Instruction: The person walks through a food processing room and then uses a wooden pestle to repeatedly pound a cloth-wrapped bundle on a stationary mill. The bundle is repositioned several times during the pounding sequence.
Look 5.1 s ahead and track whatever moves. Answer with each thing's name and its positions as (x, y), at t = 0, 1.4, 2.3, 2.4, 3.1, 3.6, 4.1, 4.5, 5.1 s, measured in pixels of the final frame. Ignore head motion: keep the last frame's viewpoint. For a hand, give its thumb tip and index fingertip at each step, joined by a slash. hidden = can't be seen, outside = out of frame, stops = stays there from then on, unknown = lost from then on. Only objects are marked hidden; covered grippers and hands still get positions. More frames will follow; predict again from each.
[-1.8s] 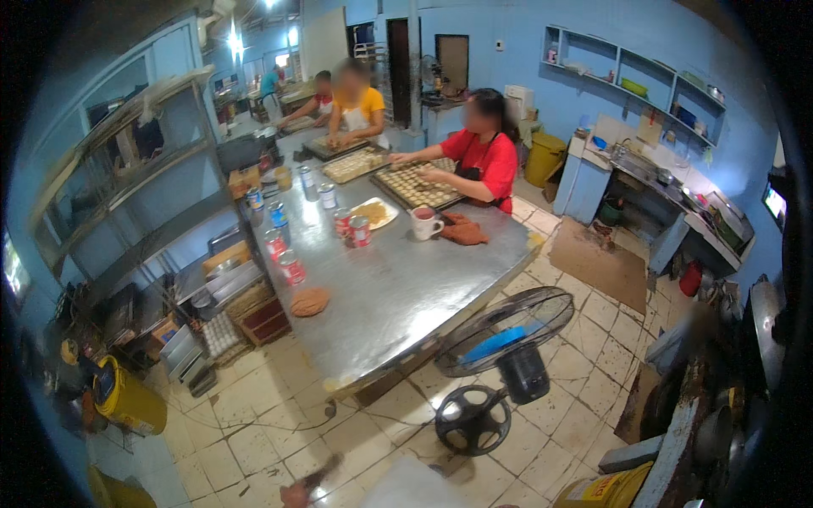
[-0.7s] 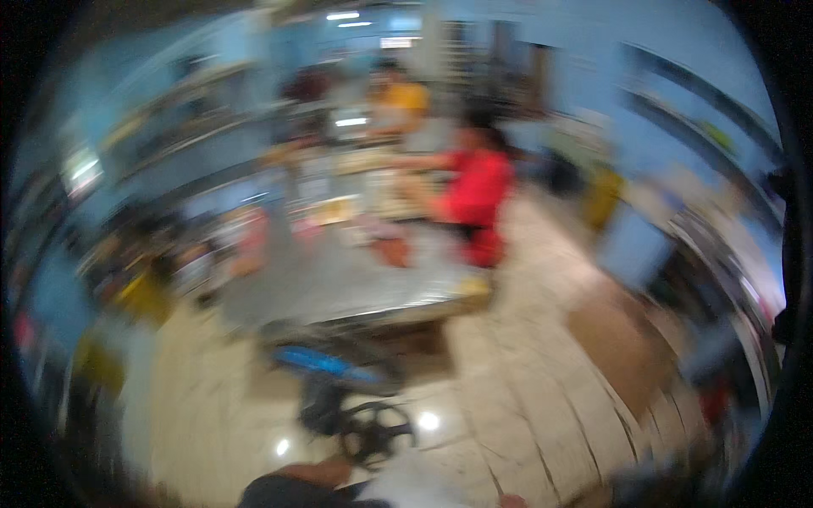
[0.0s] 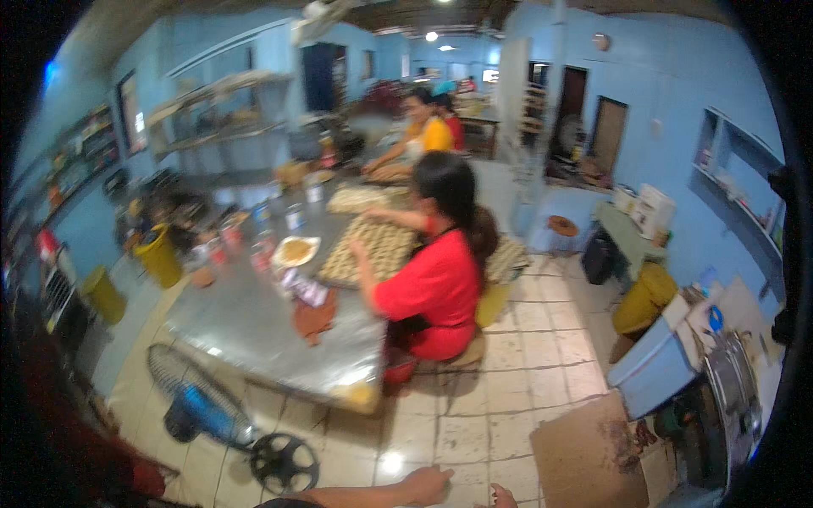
wooden pestle: hidden (572, 235) (528, 175) (528, 174) (504, 156) (502, 143) (476, 137) (454, 128) (419, 122)
left hand: (446, 492)/(445, 480) (552, 211)/(551, 214) (499, 184)/(497, 186) (499, 185)/(497, 186) (487, 160)/(486, 163) (485, 141)/(483, 144) (467, 138)/(466, 140) (450, 128)/(447, 130) (408, 126)/(406, 127)
right hand: (475, 507)/(492, 485) (604, 266)/(602, 261) (547, 161)/(544, 166) (547, 159)/(544, 164) (516, 146)/(518, 151) (518, 141)/(518, 143) (484, 133)/(484, 136) (454, 127)/(455, 130) (428, 117)/(427, 118)

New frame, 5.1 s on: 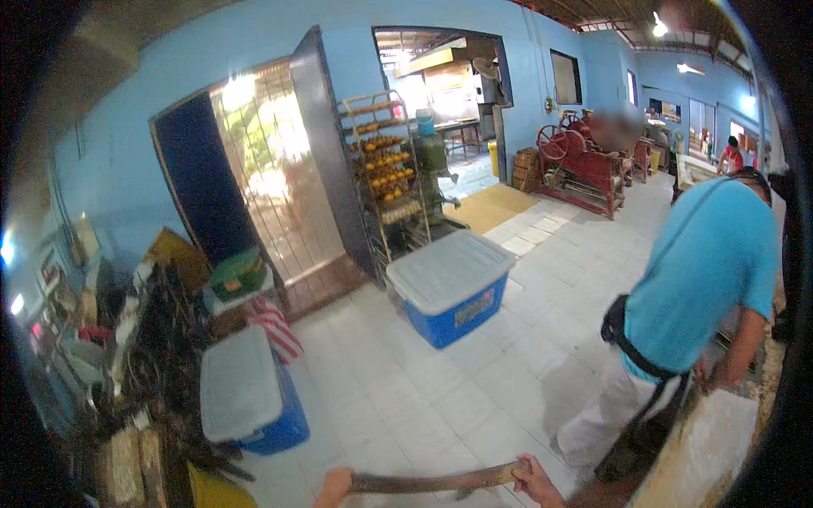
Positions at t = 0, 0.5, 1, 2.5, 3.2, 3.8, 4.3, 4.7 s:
wooden pestle: (432, 484) (468, 346) (527, 266) (611, 153) (644, 165) (637, 143) (653, 144) (658, 140)
left hand: (359, 480)/(350, 479) (388, 373)/(388, 374) (492, 250)/(490, 254) (619, 159)/(618, 160) (639, 161)/(637, 166) (642, 145)/(643, 149) (656, 148)/(656, 150) (650, 148)/(649, 151)
right hand: (514, 469)/(513, 465) (486, 319)/(491, 330) (572, 276)/(577, 280) (623, 166)/(624, 167) (645, 168)/(647, 170) (643, 146)/(642, 147) (654, 146)/(655, 147) (658, 142)/(659, 143)

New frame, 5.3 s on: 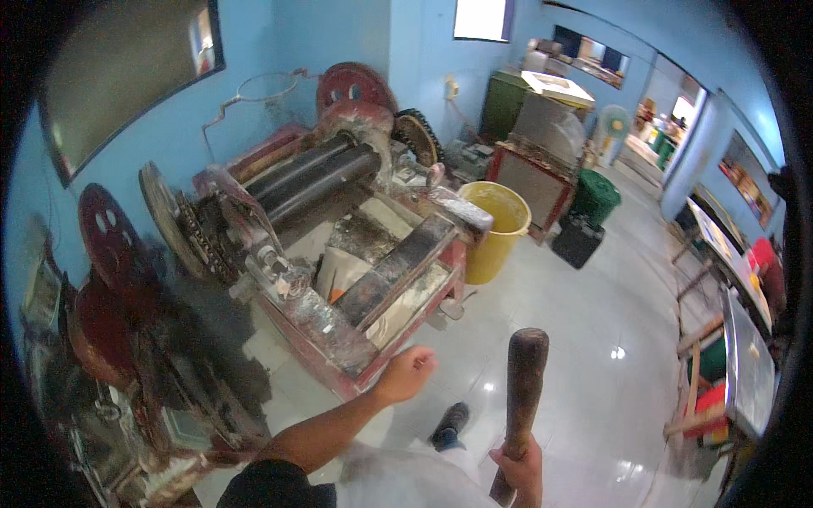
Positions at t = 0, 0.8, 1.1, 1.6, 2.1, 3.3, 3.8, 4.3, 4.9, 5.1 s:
wooden pestle: (521, 409) (453, 256) (423, 220) (353, 161) (329, 128) (410, 205) (380, 203) (378, 223) (467, 126) (503, 96)
white printed cloth sack bundle: (340, 273) (340, 273) (356, 257) (336, 148) (353, 193) (311, 186) (372, 244) (379, 262) (371, 220) (373, 270)
left hand: (433, 362)/(430, 356) (361, 306)/(354, 311) (348, 254)/(347, 253) (333, 139)/(329, 139) (362, 177)/(341, 164) (298, 128)/(282, 137) (355, 212)/(350, 214) (410, 267)/(396, 268) (338, 199)/(336, 213) (334, 270)/(331, 279)
right hand: (494, 452)/(508, 442) (477, 273)/(477, 270) (440, 239)/(438, 237) (354, 187)/(353, 176) (349, 149)/(340, 135) (413, 213)/(410, 203) (396, 226)/(381, 202) (413, 240)/(386, 228) (460, 150)/(461, 137) (491, 117)/(494, 105)

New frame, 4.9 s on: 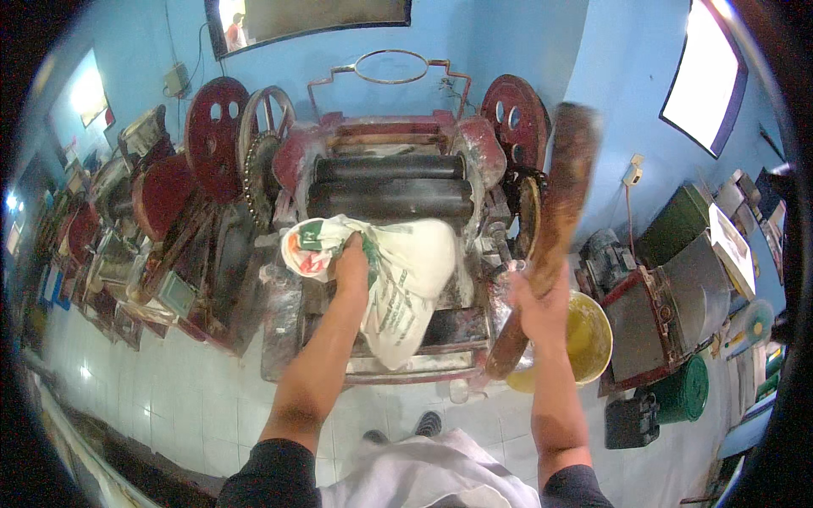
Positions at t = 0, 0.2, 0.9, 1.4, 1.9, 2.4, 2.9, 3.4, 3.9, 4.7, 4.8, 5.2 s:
wooden pestle: (550, 248) (608, 245) (446, 341) (455, 333) (452, 328) (463, 313) (532, 253) (451, 332) (614, 280) (453, 365) (465, 358) (537, 320)
white printed cloth sack bundle: (387, 273) (370, 315) (359, 293) (362, 328) (374, 329) (370, 339) (376, 282) (395, 327) (384, 331) (358, 321) (350, 274) (377, 278)
left hand: (354, 234)/(358, 243) (323, 291)/(326, 294) (355, 285)/(363, 284) (355, 342)/(357, 337) (366, 336)/(363, 330) (366, 356)/(363, 348) (377, 283)/(380, 270) (386, 347)/(387, 345) (375, 357)/(376, 354) (337, 313)/(344, 306) (346, 263)/(354, 256) (374, 271)/(377, 270)
right hand: (512, 276)/(534, 258) (557, 270)/(586, 250) (430, 360)/(439, 350) (445, 394)/(459, 365) (439, 339)/(458, 334) (440, 355)/(467, 332) (490, 348)/(529, 314) (453, 355)/(469, 337) (494, 267)/(553, 232) (443, 404)/(457, 386) (452, 406)/(465, 389) (502, 383)/(524, 355)

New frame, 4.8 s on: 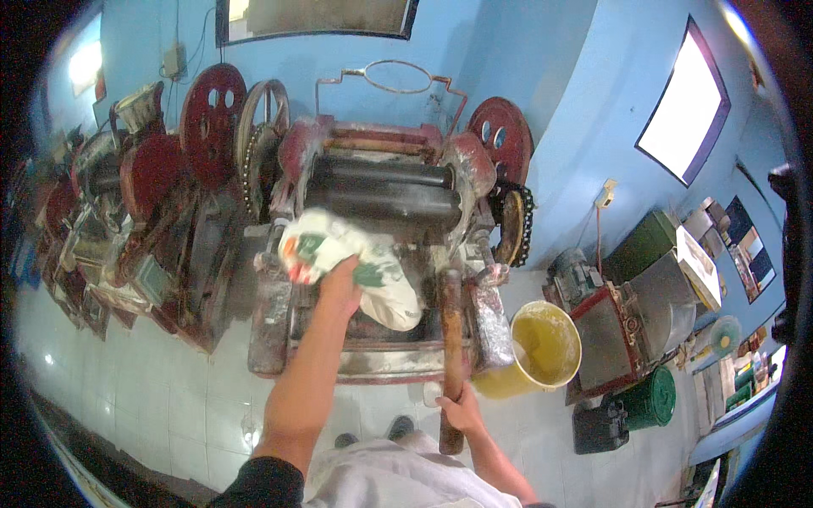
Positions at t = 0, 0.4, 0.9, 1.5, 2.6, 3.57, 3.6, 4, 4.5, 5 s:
wooden pestle: (452, 356) (529, 313) (617, 258) (466, 258) (441, 343) (582, 265) (602, 259) (558, 275) (587, 230) (468, 326)
white printed cloth sack bundle: (353, 267) (379, 271) (370, 320) (359, 333) (373, 341) (382, 270) (370, 277) (374, 323) (369, 328) (389, 258)
left hand: (351, 255)/(357, 250) (380, 264)/(378, 265) (371, 339)/(361, 337) (361, 378)/(355, 365) (362, 392)/(358, 376) (363, 254)/(369, 246) (354, 271)/(361, 262) (356, 331)/(351, 331) (363, 354)/(358, 354) (413, 273)/(398, 267)
right hand: (440, 401)/(451, 386) (498, 370)/(516, 345) (529, 258)/(559, 243) (439, 317)/(463, 300) (438, 375)/(451, 359) (524, 341)/(546, 321) (542, 327)/(569, 307) (482, 302)/(501, 289) (482, 263)/(502, 249) (460, 383)/(473, 370)

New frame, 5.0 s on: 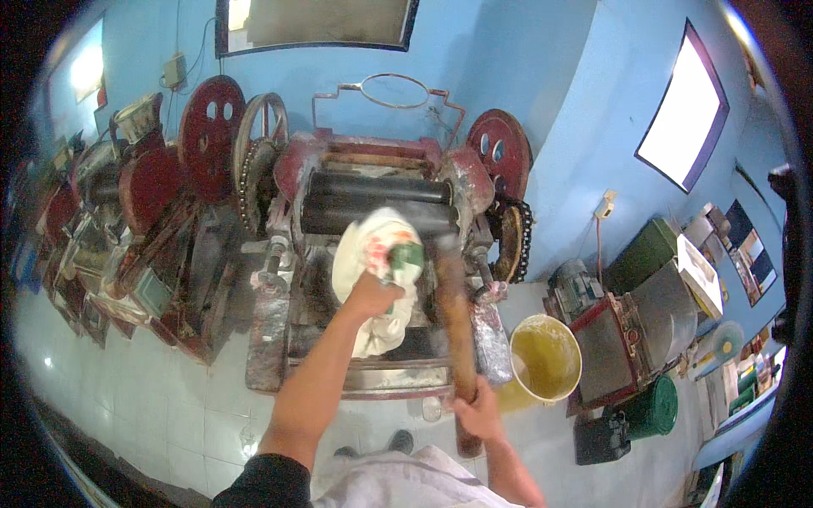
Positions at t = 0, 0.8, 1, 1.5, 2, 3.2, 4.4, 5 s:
wooden pestle: (460, 343) (392, 361) (398, 317) (407, 370) (642, 298) (470, 265) (651, 306) (559, 300)
white printed cloth sack bundle: (377, 277) (356, 341) (354, 347) (348, 342) (334, 331) (329, 348) (384, 347) (387, 342)
left hand: (402, 291)/(387, 285) (346, 362)/(335, 360) (350, 369)/(347, 369) (346, 375)/(350, 367) (309, 292)/(311, 292) (309, 317)/(301, 311) (349, 309)/(346, 307) (363, 301)/(356, 297)
right hand: (453, 400)/(465, 387) (398, 399)/(411, 382) (409, 366)/(424, 350) (409, 411)/(421, 396) (626, 293)/(652, 260) (424, 341)/(444, 328) (659, 286)/(656, 270) (481, 343)/(493, 336)

